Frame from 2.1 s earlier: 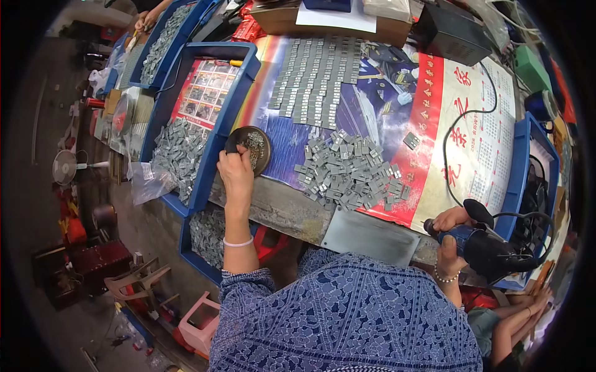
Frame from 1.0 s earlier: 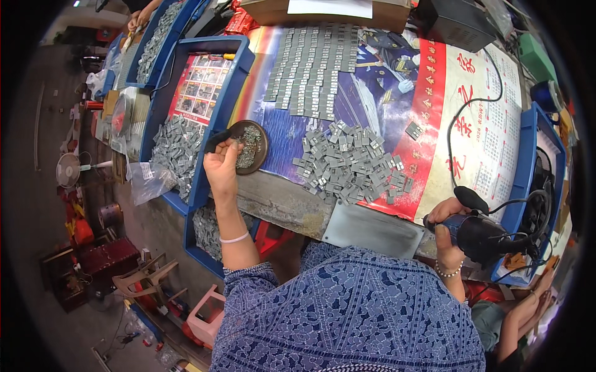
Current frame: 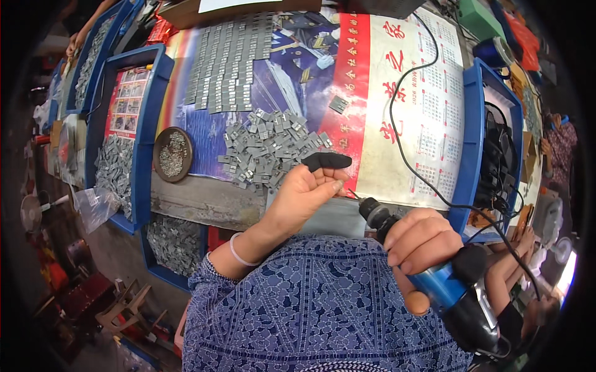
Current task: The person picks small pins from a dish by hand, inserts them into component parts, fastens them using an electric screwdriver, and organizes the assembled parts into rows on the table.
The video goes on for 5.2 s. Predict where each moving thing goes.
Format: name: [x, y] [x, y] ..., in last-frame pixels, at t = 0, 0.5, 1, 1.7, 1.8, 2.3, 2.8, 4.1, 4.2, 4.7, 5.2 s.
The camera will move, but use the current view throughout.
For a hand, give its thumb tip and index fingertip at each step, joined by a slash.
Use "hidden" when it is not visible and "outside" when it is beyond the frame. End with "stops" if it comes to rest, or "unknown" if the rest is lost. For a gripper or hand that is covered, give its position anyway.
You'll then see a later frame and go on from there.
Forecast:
blue and black electric screwdriver: [440, 284] [432, 281] [428, 274] [439, 266] [441, 266] [461, 256] [470, 244] [436, 199] [434, 199] [429, 195] [432, 182]
left hand: [340, 184]/[346, 163] [349, 181]/[356, 164] [345, 181]/[353, 166] [350, 177]/[356, 181] [351, 177]/[357, 182] [330, 137]/[335, 109] [355, 168]/[366, 144] [357, 167]/[377, 140] [356, 167]/[377, 140] [360, 168]/[378, 142] [359, 172]/[360, 164]
right hand: [405, 317]/[411, 269] [393, 308]/[401, 268] [385, 301]/[394, 253] [402, 300]/[409, 249] [403, 301]/[410, 248] [425, 290]/[436, 238] [437, 276]/[453, 224] [401, 211]/[411, 182] [396, 211]/[406, 183] [385, 206]/[413, 166] [391, 197]/[418, 153]

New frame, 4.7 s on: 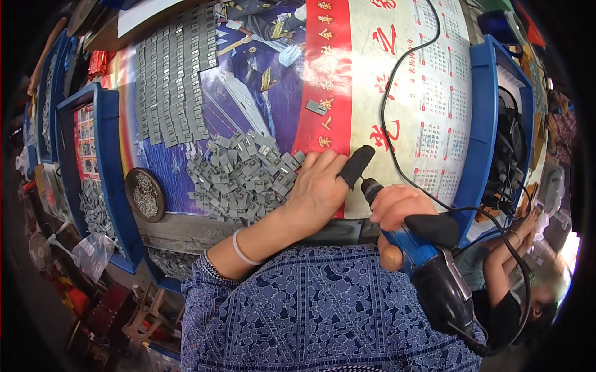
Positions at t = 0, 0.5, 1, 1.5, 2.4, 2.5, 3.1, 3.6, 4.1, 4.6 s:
blue and black electric screwdriver: [421, 258] [427, 244] [472, 250] hidden [544, 194] [526, 165] [490, 179] [493, 169] [489, 209] [472, 242]
left hand: [344, 185]/[364, 151] [343, 190]/[344, 179] [321, 192]/[319, 188] [417, 342]/[408, 312] [413, 367]/[408, 343] [416, 367]/[415, 345] [408, 371]/[396, 350] [414, 370]/[399, 349] [324, 277]/[332, 254] [147, 186]/[143, 188]
right hand: [368, 262]/[405, 225] [376, 253]/[413, 209] [443, 253]/[464, 192] unknown

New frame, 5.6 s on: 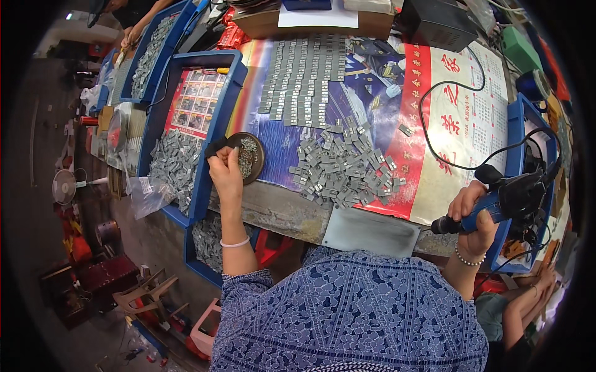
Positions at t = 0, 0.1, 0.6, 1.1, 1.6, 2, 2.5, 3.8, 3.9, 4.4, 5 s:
blue and black electric screwdriver: [492, 206] [492, 208] [499, 258] [488, 283] [479, 282] [476, 281] [478, 281] [501, 265] [501, 264] [479, 242] [470, 230]
small gray component part: [405, 130] [405, 130] [405, 130] [405, 130] [405, 130] [405, 130] [405, 130] [405, 140] [407, 145] [418, 193] hidden
left hand: [235, 150]/[228, 151] [232, 151]/[225, 150] [349, 190]/[356, 181] [400, 204]/[404, 200] [400, 202]/[405, 199] [399, 200]/[406, 198] [402, 205]/[410, 199] [402, 142]/[412, 120] [403, 149]/[413, 128] [410, 196]/[424, 178] [408, 198]/[429, 176]
right hand: [483, 214]/[475, 176] [483, 217]/[475, 177] [499, 283]/[491, 237] [466, 322]/[469, 278] [449, 314]/[457, 270] [444, 310]/[453, 268] [446, 312]/[456, 269] [473, 292]/[481, 248] [473, 290]/[481, 247] [445, 256]/[460, 218] [439, 247]/[462, 206]

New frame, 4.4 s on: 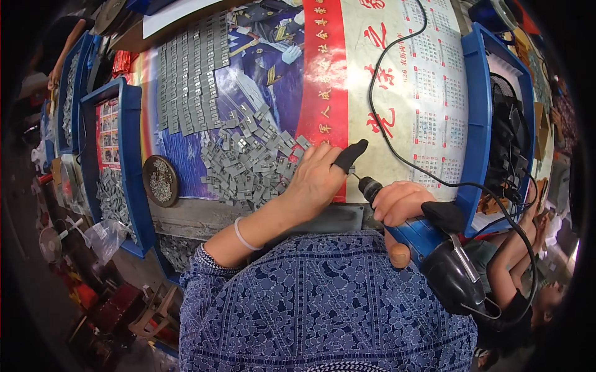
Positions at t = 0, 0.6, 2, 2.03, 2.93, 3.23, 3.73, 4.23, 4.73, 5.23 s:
blue and black electric screwdriver: [426, 244] [409, 232] [437, 215] [439, 219] [423, 244] [422, 246] [436, 245] [436, 249] [449, 261] [492, 295]
left hand: [341, 175]/[354, 150] [341, 176]/[360, 147] [344, 177]/[355, 156] [344, 177]/[353, 159] [257, 167]/[251, 150] [268, 108]/[253, 93] [277, 45]/[252, 42] [305, 51]/[280, 49] [386, 125]/[359, 103] [379, 148]/[355, 109]
right hand: [380, 262]/[394, 215] [369, 254]/[392, 204] [404, 225]/[411, 174] [407, 227]/[415, 177] [379, 249]/[387, 214] [378, 252]/[393, 191] [395, 250]/[417, 190] [395, 255]/[401, 220] [411, 261]/[415, 235] [483, 303]/[486, 263]

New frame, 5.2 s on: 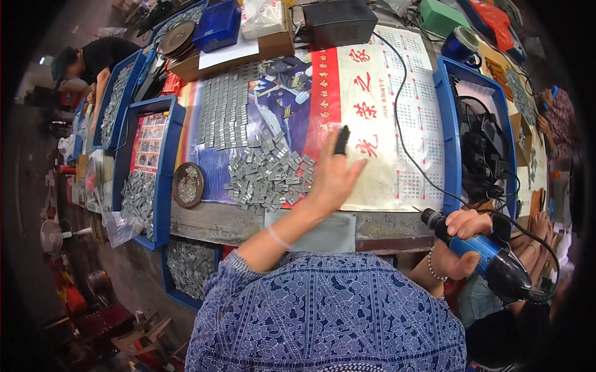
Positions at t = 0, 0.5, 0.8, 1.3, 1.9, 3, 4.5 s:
blue and black electric screwdriver: [482, 256] [455, 224] [440, 223] [439, 223] [433, 209] [413, 253] [409, 251]
left hand: [363, 161]/[345, 133] [196, 196]/[187, 188] [194, 183]/[187, 179] [192, 179]/[188, 183] [185, 180]/[184, 184] [294, 192]/[304, 171] [318, 199]/[326, 178]
right hand: [473, 260]/[468, 231] [440, 226]/[438, 200] [419, 223]/[421, 204] [409, 221]/[427, 175] [400, 208]/[419, 164] [395, 302]/[390, 246] [389, 304]/[380, 247]

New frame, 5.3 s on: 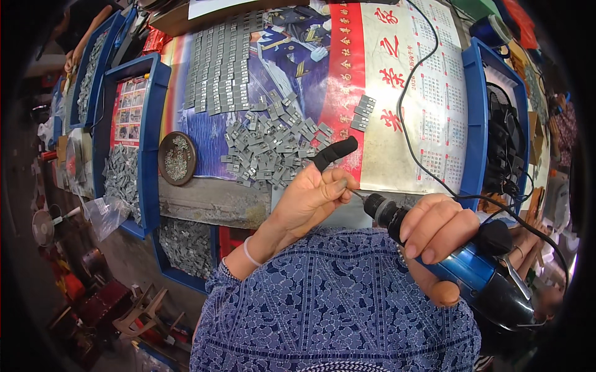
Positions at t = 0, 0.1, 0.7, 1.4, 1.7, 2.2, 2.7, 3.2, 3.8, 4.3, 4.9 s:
blue and black electric screwdriver: [466, 267] [466, 266] [468, 250] [470, 249] [468, 248] [468, 247] [456, 251] [457, 246] [478, 241] [477, 243] [472, 241]
left hand: [343, 183]/[349, 148] [344, 184]/[349, 147] [347, 185]/[349, 147] [349, 186]/[353, 147] [348, 186]/[353, 147] [349, 188]/[355, 149] [349, 187]/[356, 149] [347, 181]/[357, 151] [355, 167]/[361, 153] [367, 174]/[373, 152] [366, 176]/[367, 183]
right hand: [439, 320]/[437, 255] [441, 318]/[437, 255] [451, 311]/[446, 247] [451, 305]/[442, 245] [455, 308]/[443, 247] [458, 301]/[442, 244] [434, 307]/[425, 247] [432, 306]/[447, 228] [461, 290]/[458, 234] [461, 292]/[455, 232] [453, 290]/[445, 230]

